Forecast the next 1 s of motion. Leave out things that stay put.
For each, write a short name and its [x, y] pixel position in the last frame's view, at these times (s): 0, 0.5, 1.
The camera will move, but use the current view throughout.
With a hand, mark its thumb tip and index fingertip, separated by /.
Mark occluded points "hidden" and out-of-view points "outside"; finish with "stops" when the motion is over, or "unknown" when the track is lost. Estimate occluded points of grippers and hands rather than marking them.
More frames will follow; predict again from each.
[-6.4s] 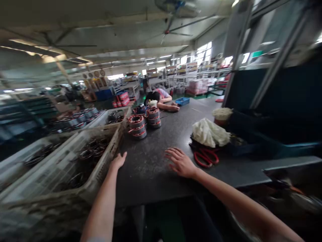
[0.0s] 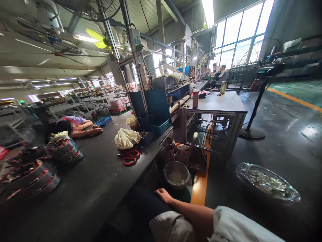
right hand: [156, 192]/[157, 197] [159, 194]/[160, 198] [167, 191]/[170, 193]

